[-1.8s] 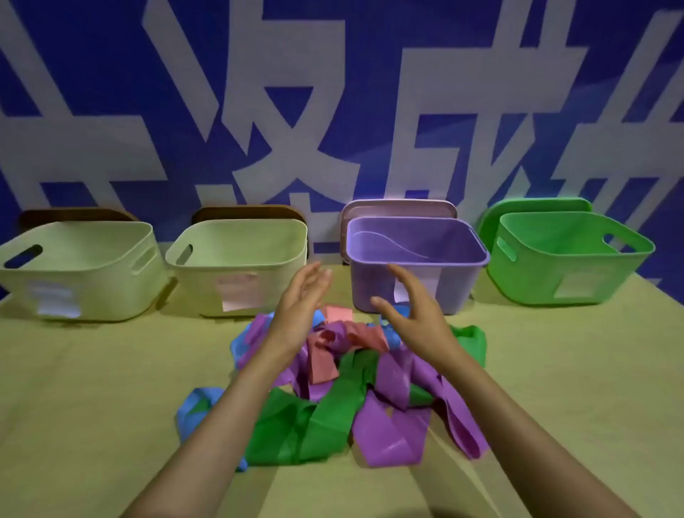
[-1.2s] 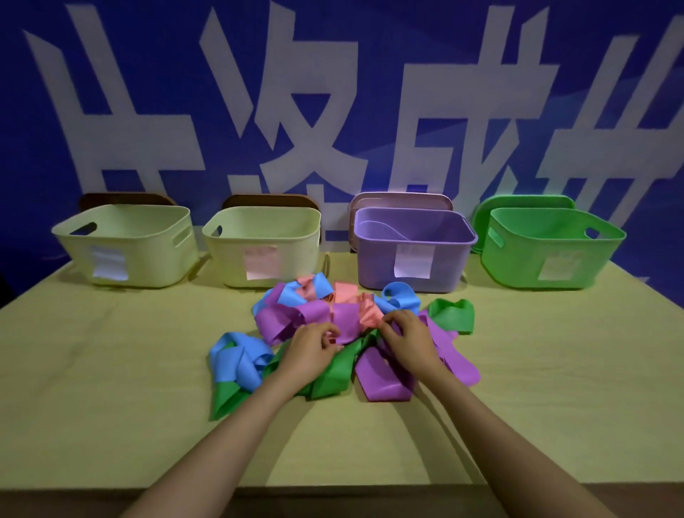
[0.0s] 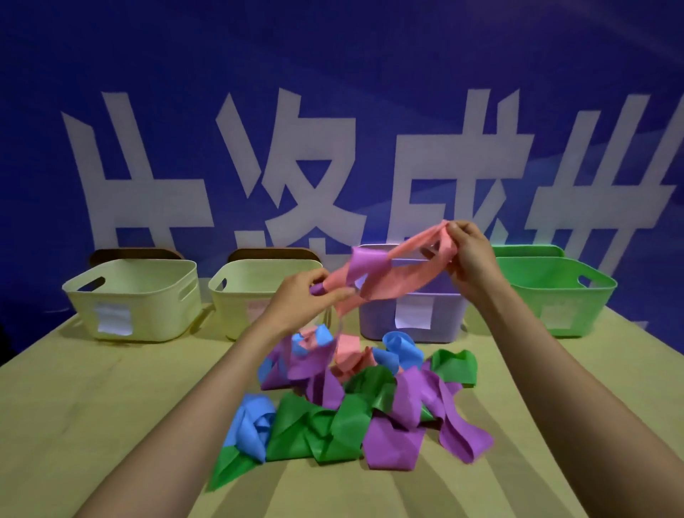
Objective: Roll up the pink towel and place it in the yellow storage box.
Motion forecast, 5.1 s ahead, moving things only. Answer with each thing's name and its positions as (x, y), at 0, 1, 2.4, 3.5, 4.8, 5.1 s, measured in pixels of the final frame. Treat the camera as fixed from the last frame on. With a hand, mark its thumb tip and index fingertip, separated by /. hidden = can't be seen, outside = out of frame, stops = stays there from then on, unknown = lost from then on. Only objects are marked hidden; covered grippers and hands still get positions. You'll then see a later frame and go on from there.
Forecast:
pink towel band: (395, 276) (390, 262) (376, 285) (385, 278) (345, 283) (347, 284)
purple towel band: (361, 264) (349, 333) (321, 323) (372, 278) (400, 303) (401, 273)
left hand: (353, 286)/(332, 296) (348, 260)/(342, 259) (349, 227)/(350, 251) (330, 236)/(331, 245) (318, 230)/(329, 227) (330, 220)/(338, 215)
right hand: (447, 225)/(447, 228) (441, 234)/(433, 239) (380, 245)/(376, 247) (417, 220)/(407, 224) (411, 260)/(402, 253) (412, 231)/(412, 214)

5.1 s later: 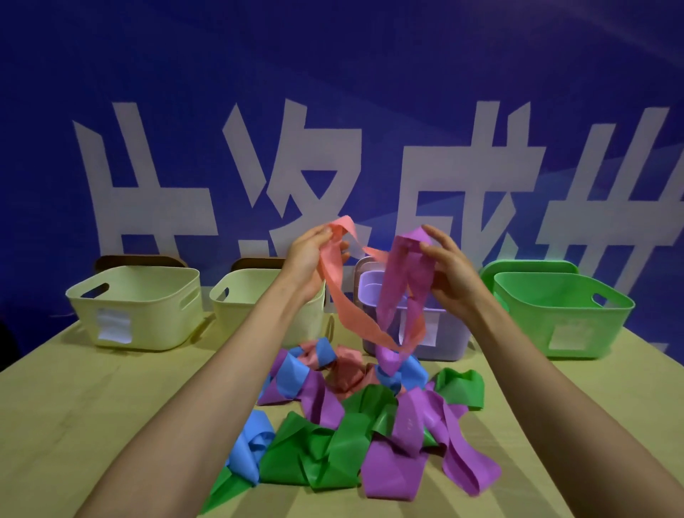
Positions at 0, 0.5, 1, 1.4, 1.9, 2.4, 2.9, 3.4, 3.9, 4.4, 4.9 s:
pink towel band: (347, 299) (358, 303) (349, 287) (349, 281) (357, 296) (350, 300) (352, 311) (342, 338) (322, 320) (334, 325) (347, 300)
purple towel band: (404, 288) (361, 373) (342, 364) (351, 355) (387, 339) (376, 326) (374, 356) (366, 375) (350, 372) (363, 372) (354, 376)
left hand: (332, 232)/(340, 227) (356, 243)/(365, 229) (349, 244)/(350, 209) (341, 250)/(338, 216) (320, 295)/(309, 307) (310, 295)/(317, 298) (298, 308)/(301, 307) (315, 315)/(317, 315) (320, 300)/(327, 293) (332, 293)/(338, 281) (276, 299)/(280, 298)
right hand: (416, 245)/(417, 227) (376, 290)/(381, 266) (378, 283)/(374, 288) (381, 271)/(373, 263) (407, 288)/(396, 267) (407, 281)/(417, 285) (402, 306)/(404, 315) (383, 300)/(391, 315) (362, 369)/(360, 370) (386, 348)/(377, 336) (428, 267)/(412, 253)

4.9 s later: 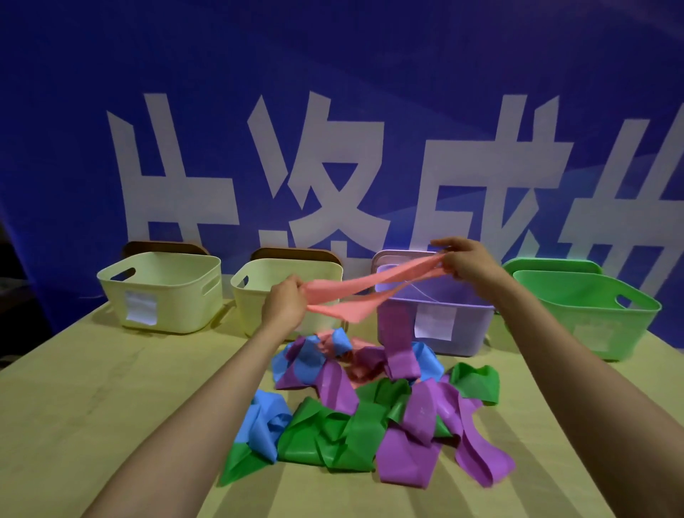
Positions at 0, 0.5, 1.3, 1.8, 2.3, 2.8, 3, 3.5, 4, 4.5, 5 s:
pink towel band: (366, 290) (385, 299) (406, 308) (394, 322) (405, 315) (394, 315) (380, 319) (398, 311) (396, 332) (391, 308) (402, 381)
left hand: (296, 288)/(299, 287) (318, 269)/(322, 272) (374, 255)/(377, 255) (371, 259)/(366, 266) (373, 270)/(373, 269) (359, 250)/(364, 239) (367, 252)/(367, 236) (392, 231)/(381, 216) (408, 282)/(410, 274) (394, 350)/(396, 346) (402, 378)/(405, 365)
right hand: (447, 261)/(431, 246) (444, 285)/(433, 282) (429, 294)/(423, 290) (442, 249)/(435, 244) (433, 234)/(416, 240) (426, 257)/(413, 260) (409, 326)/(396, 294) (403, 238)/(401, 237) (397, 232)/(392, 232) (413, 227)/(406, 225) (415, 259)/(410, 258)

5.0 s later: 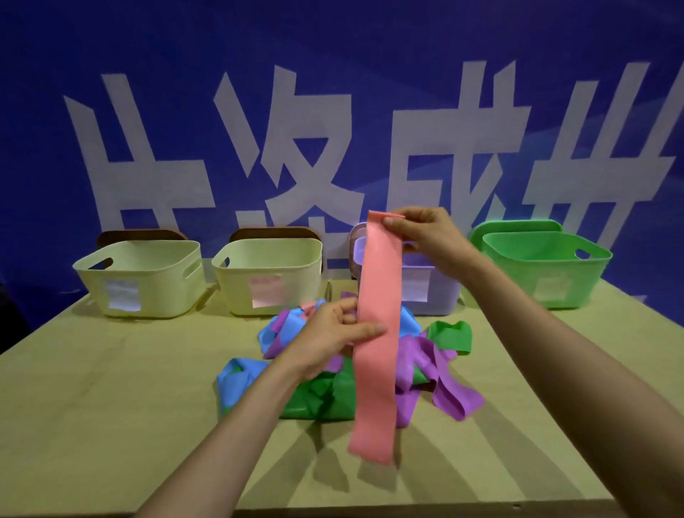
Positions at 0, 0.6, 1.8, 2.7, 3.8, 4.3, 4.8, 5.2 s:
pink towel band: (378, 333) (371, 401) (367, 404) (361, 392) (359, 392) (360, 398) (362, 397) (361, 391)
left hand: (379, 330)/(380, 318) (367, 388)/(360, 382) (367, 320)/(372, 318) (364, 326)/(368, 321) stops
right hand: (385, 221)/(380, 221) (373, 306)/(367, 304) (381, 325)/(370, 319) (371, 330)/(367, 317) (368, 329)/(364, 315) (369, 335)/(368, 307) (371, 330)/(366, 324) (373, 331)/(364, 321)

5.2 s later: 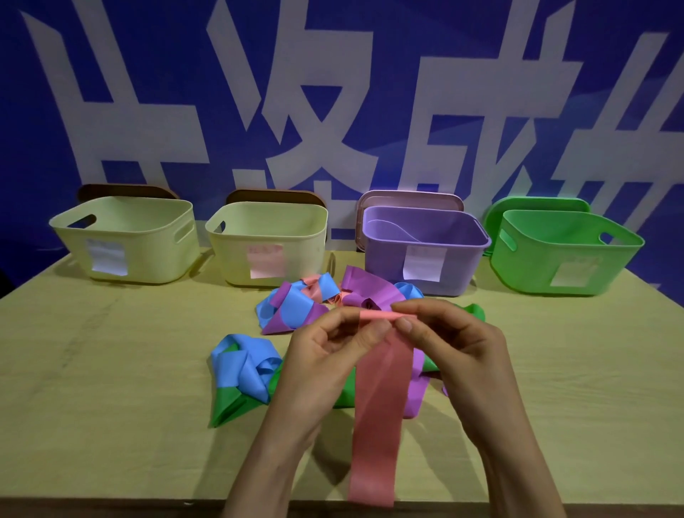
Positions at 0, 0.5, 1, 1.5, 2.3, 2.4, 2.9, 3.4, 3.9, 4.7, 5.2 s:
pink towel band: (382, 397) (378, 383) (379, 382) (378, 380) (383, 370) (379, 380) (374, 370) (379, 378) (373, 375) (375, 370) (366, 365)
left hand: (387, 328)/(392, 315) (378, 321)/(389, 308) (386, 328)/(391, 315) (381, 327)/(392, 314) (382, 340)/(388, 319) (381, 340)/(388, 320) (377, 329)/(384, 315) (376, 330)/(383, 320) (374, 331)/(379, 318) (376, 343)/(380, 322) (369, 330)/(378, 320)
right hand: (396, 325)/(389, 315) (398, 327)/(386, 311) (392, 327)/(388, 315) (390, 341)/(386, 306) (395, 329)/(391, 312) (394, 337)/(393, 316) (390, 339)/(384, 310) (387, 329)/(381, 312) (378, 345)/(379, 308) (390, 339)/(391, 318) (379, 349)/(380, 314)

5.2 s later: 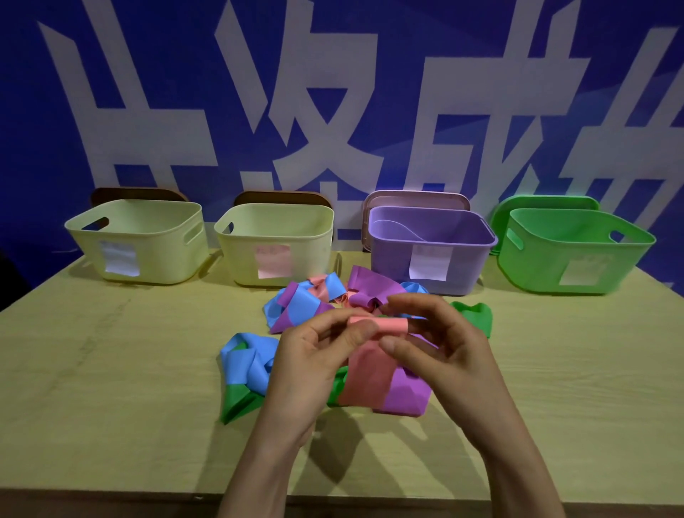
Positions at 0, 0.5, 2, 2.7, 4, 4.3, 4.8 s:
pink towel band: (372, 361) (380, 363) (390, 360) (384, 365) (390, 355) (383, 353) (392, 340)
left hand: (374, 326)/(383, 317) (378, 328)/(389, 315) (389, 335)/(396, 317) (376, 330)/(387, 327) (390, 347)/(394, 327) (379, 332)/(388, 317) (379, 344)/(380, 333)
right hand: (384, 345)/(385, 310) (393, 329)/(383, 324) (407, 328)/(396, 320) (392, 350)/(393, 324) (397, 352)/(400, 324) (393, 338)/(386, 320) (408, 326)/(398, 316)

